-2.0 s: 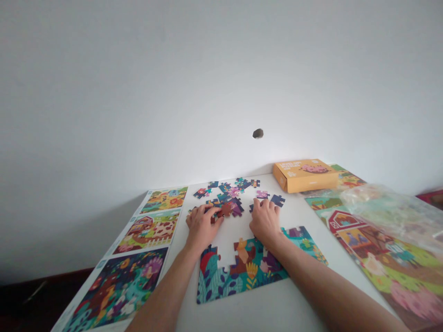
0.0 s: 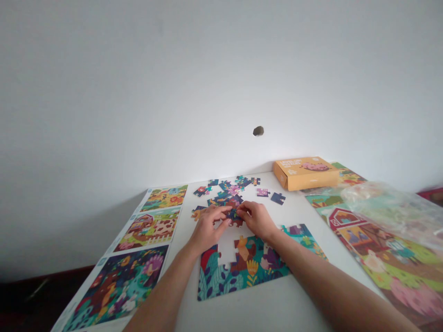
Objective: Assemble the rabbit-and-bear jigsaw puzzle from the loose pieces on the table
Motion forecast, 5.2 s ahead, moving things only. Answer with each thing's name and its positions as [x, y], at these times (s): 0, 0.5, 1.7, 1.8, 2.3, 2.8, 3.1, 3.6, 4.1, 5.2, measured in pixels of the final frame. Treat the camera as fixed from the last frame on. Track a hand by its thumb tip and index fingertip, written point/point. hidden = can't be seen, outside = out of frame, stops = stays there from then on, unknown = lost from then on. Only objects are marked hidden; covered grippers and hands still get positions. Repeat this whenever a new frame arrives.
navy and teal puzzle piece: [235, 217] [235, 223] [232, 223] [234, 221] [256, 206] hidden hidden hidden hidden hidden
navy and orange puzzle piece: hidden hidden hidden hidden hidden hidden hidden [232, 207] [232, 218] [232, 223]
left hand: [228, 219]/[232, 209] [230, 224]/[233, 219] [226, 218]/[229, 215] [225, 217]/[229, 213] [214, 214]/[220, 210] [224, 218]/[227, 212] [223, 218]/[225, 209] [224, 218]/[226, 214] [222, 216]/[223, 214] [226, 220]/[228, 219]
right hand: [239, 212]/[238, 215] [239, 220]/[237, 222] [238, 219]/[234, 216] [241, 216]/[236, 215] [266, 202]/[261, 196] [238, 221]/[234, 212] [241, 217]/[241, 210] [249, 211]/[241, 204] [237, 225]/[238, 225] [236, 222]/[237, 218]

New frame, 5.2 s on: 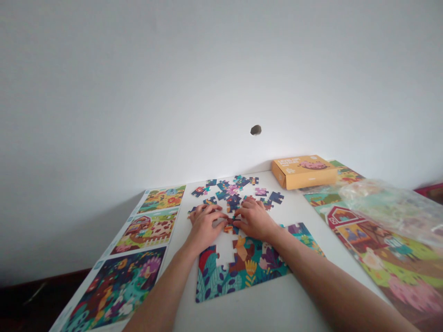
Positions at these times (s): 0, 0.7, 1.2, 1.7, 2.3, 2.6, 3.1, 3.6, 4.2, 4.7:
yellow and navy puzzle piece: [194, 214] [194, 214] [194, 214] [194, 214] [205, 213] [200, 213] [205, 212] [209, 212] hidden hidden
left hand: [225, 220]/[227, 219] [221, 219]/[228, 209] [229, 229]/[233, 213] [218, 229]/[233, 218] [207, 213]/[211, 205] [193, 216]/[199, 201] [203, 211]/[208, 205] [203, 213]/[213, 208] [219, 219]/[221, 208] [212, 216]/[217, 210]
right hand: [234, 222]/[236, 218] [238, 216]/[236, 207] [236, 217]/[235, 206] [232, 220]/[232, 207] [238, 218]/[236, 210] [243, 213]/[238, 205] [231, 228]/[230, 215] [233, 225]/[232, 212] [238, 220]/[231, 209] [240, 215]/[238, 207]

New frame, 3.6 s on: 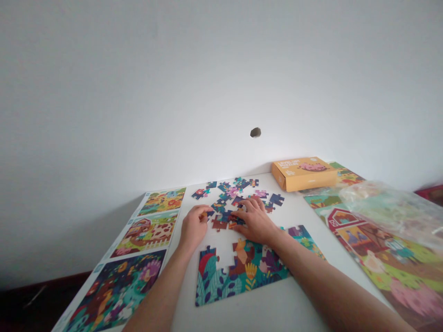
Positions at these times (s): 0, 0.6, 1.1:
left hand: [204, 215]/[213, 210] [219, 221]/[221, 211] [212, 219]/[217, 212]
right hand: [234, 227]/[232, 214] [239, 223]/[232, 212] [241, 217]/[238, 209]

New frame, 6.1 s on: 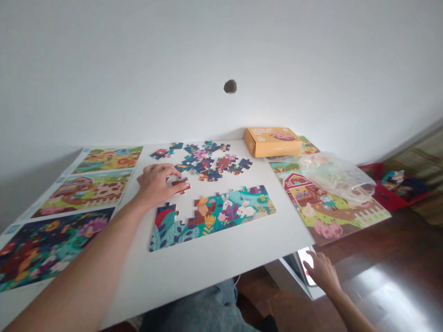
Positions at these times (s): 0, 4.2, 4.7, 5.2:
smartphone: [309, 266] [309, 275] hidden hidden
left hand: [187, 183]/[179, 177] [186, 182]/[179, 175] [185, 185]/[180, 178] [177, 179]/[180, 179]
right hand: [300, 259]/[303, 256] [317, 266]/[310, 263] unknown

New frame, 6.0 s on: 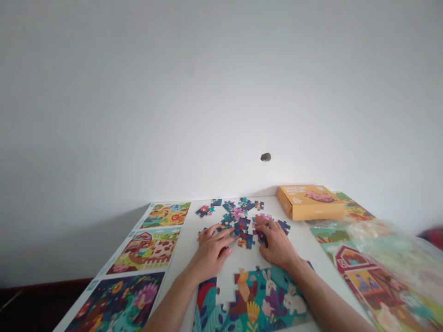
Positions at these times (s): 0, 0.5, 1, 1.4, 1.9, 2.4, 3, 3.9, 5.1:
brown and purple puzzle piece: [259, 223] [259, 223] [259, 223] [259, 223] [259, 223] [259, 223] [259, 224] [257, 227] [228, 280]
left hand: [227, 249]/[238, 240] [226, 246]/[234, 239] [226, 243]/[234, 240] [229, 245]/[236, 239] [231, 250]/[236, 243] [230, 249]/[234, 243] [230, 250]/[235, 240] [232, 249]/[235, 236] [234, 263]/[232, 267]
right hand: [267, 246]/[257, 231] [271, 248]/[263, 227] [256, 244]/[253, 232] [251, 251]/[244, 241] [250, 251]/[244, 240] [267, 232]/[273, 227] [264, 228]/[258, 219] [265, 228]/[257, 223] [237, 281]/[239, 280]

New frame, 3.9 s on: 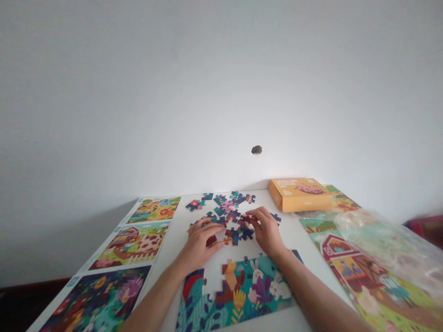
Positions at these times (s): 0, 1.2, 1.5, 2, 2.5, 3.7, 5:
brown and purple puzzle piece: [247, 219] [216, 271] [215, 277] [214, 278] [215, 284] stops
left hand: [222, 241]/[225, 229] [222, 255]/[220, 259] [223, 258]/[218, 263] [222, 253]/[217, 261] [222, 253]/[217, 260] [224, 281]/[223, 257] [215, 258]/[220, 256]
right hand: [254, 220]/[246, 215] [225, 271]/[227, 271] [226, 278]/[227, 276] [226, 278]/[229, 276] [235, 275]/[230, 277] [241, 272]/[227, 283] [221, 303]/[219, 266]

